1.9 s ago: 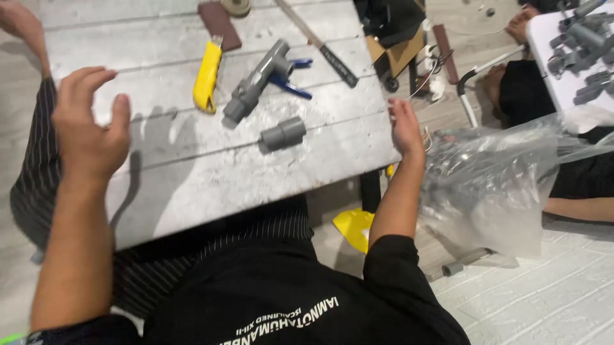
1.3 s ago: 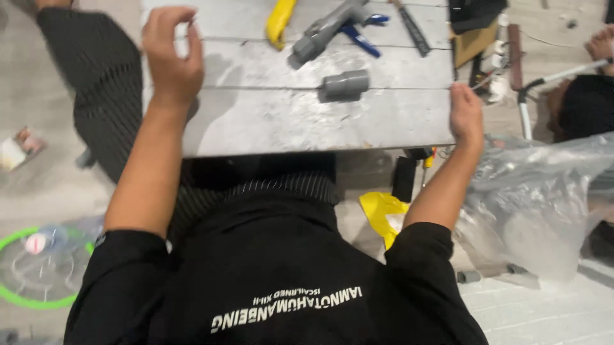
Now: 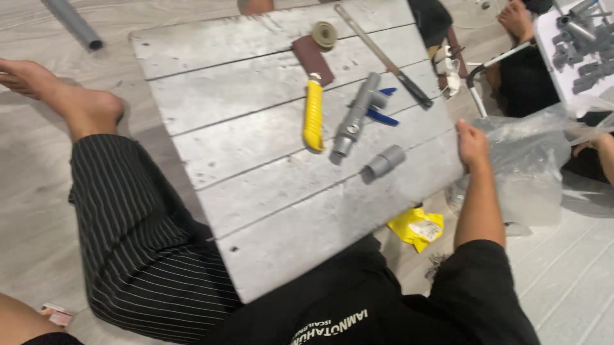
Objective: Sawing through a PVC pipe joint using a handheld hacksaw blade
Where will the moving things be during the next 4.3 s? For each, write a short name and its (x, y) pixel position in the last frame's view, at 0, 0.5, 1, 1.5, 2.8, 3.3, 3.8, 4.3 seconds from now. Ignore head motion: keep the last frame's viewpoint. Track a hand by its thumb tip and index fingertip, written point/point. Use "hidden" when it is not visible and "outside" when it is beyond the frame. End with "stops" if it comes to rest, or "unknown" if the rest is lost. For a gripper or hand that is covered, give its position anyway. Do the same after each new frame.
low white plank-pattern table: (299, 134) (299, 134) (299, 134) (299, 134) (293, 127) (291, 126) (287, 116) (288, 78)
left hand: (11, 74)/(1, 74) (76, 33)/(29, 63) (77, 38)/(67, 60) (127, 40)/(87, 56) (222, 200)/(208, 183) (205, 203)/(181, 188) (219, 228)/(203, 218) (186, 180)/(172, 169)
right hand: (462, 124)/(458, 131) (492, 136)/(486, 149) (503, 179)/(497, 189) (500, 186)/(494, 197) (469, 139)/(460, 152) (471, 149)/(458, 150) (472, 174)/(461, 178) (468, 163)/(457, 164)

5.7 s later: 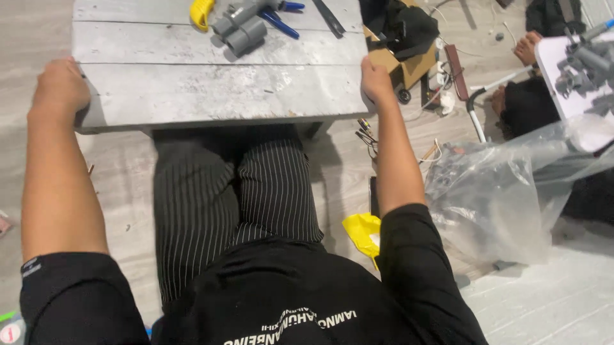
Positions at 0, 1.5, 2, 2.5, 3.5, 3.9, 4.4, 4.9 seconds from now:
low white plank-pattern table: (219, 24) (217, 72) (249, 78) (249, 87) (223, 103) stops
yellow utility knife: (201, 10) (201, 10) (201, 10) (201, 10) (215, 71) (216, 74) (219, 70) (221, 69)
hacksaw blade with black handle: (319, 4) (319, 4) (319, 4) (319, 4) (304, 49) (307, 50) (316, 33) (299, 32)
grey PVC pipe with T-joint: (242, 11) (242, 11) (242, 11) (242, 11) (242, 11) (242, 11) (257, 82) (261, 88)
left hand: (68, 63)/(74, 80) (85, 131)/(87, 139) unknown
right hand: (366, 60)/(365, 77) (356, 217)/(356, 228) (377, 114)/(372, 118) (397, 135)/(392, 137) (326, 92)/(334, 73) (336, 74)/(336, 65) (330, 56)/(334, 41) (320, 55)/(322, 48)

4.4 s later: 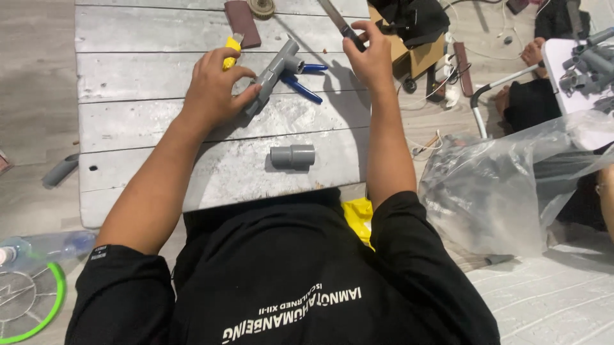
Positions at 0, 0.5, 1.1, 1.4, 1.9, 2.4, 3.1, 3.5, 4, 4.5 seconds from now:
yellow utility knife: (228, 58) (232, 58) (233, 62) (233, 55) (227, 47) (222, 52) (218, 63) (222, 68) (218, 73) (218, 73)
hacksaw blade with black handle: (335, 16) (320, 18) (301, 25) (300, 26) (281, 16) (252, 35) (327, 23) (303, 30) (322, 22) (335, 17)
left hand: (258, 88)/(250, 79) (248, 68)/(247, 64) (231, 81)/(230, 52) (231, 73)/(228, 46) (224, 52)/(232, 43) (215, 56)/(225, 34) (209, 78)/(213, 49) (224, 74)/(218, 53) (264, 88)/(253, 60) (275, 103)/(263, 65)
right hand: (347, 42)/(352, 26) (338, 44)/(340, 35) (322, 50)/(321, 42) (320, 49)/(319, 41) (302, 37)/(303, 31) (296, 60)/(298, 53) (325, 38)/(329, 46) (295, 68)/(311, 58) (296, 64)/(311, 48) (292, 63)/(316, 51)

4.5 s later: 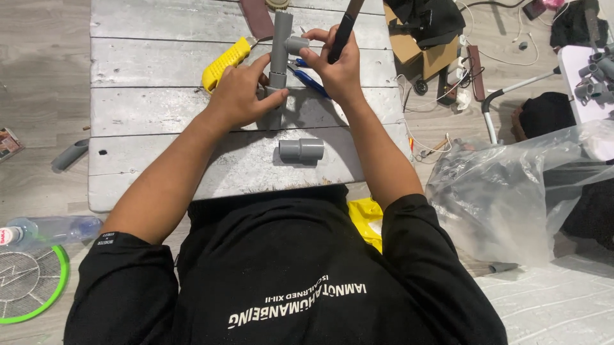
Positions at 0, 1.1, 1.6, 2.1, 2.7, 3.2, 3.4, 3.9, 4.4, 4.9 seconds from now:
hacksaw blade with black handle: (355, 5) (264, 32) (238, 37) (235, 35) (238, 37) (238, 36) (238, 35) (239, 37) (241, 40) (242, 41)
grey PVC pipe with T-joint: (279, 63) (235, 44) (238, 45) (238, 46) (233, 45) (231, 44) stops
left hand: (284, 95)/(273, 56) (221, 44)/(248, 29) (221, 43)/(247, 39) (219, 41)/(246, 38) (212, 36)/(246, 29) (211, 38)/(243, 30) (208, 37)/(242, 29) (208, 41)/(238, 30) (207, 38)/(239, 31) (206, 39)/(240, 35)
right hand: (304, 55)/(329, 44) (302, 56)/(305, 53) (299, 61)/(300, 61) stops

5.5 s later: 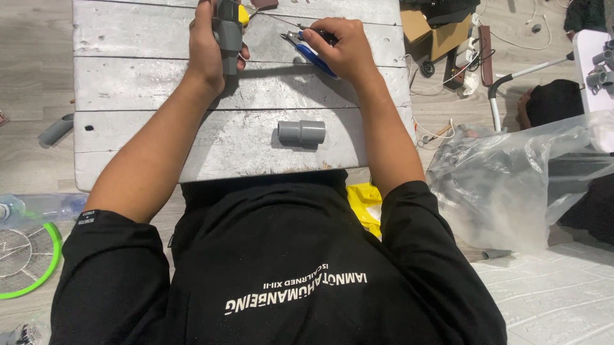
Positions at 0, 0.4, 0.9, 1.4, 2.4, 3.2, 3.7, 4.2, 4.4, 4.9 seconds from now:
left hand: (207, 0)/(240, 14) outside/(242, 2) (203, 11)/outside (237, 24)/(241, 0) (241, 23)/(240, 3) (243, 26)/outside (245, 27)/outside stops

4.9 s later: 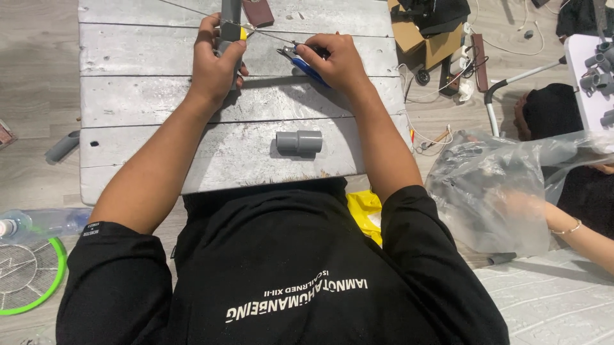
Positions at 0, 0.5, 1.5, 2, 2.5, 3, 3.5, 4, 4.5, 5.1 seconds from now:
grey PVC pipe with T-joint: (230, 31) (230, 30) (231, 30) (233, 29) (234, 31) (235, 27) (233, 24) (237, 20) (243, 19) (245, 17)
left hand: (241, 45)/(227, 14) (241, 45)/(227, 13) (242, 45)/(229, 15) (243, 46)/(230, 16) (244, 50)/(231, 19) (244, 56)/(234, 26) (243, 54)/(232, 23) (245, 54)/(233, 18) (249, 54)/(239, 18) (249, 54)/(243, 18)

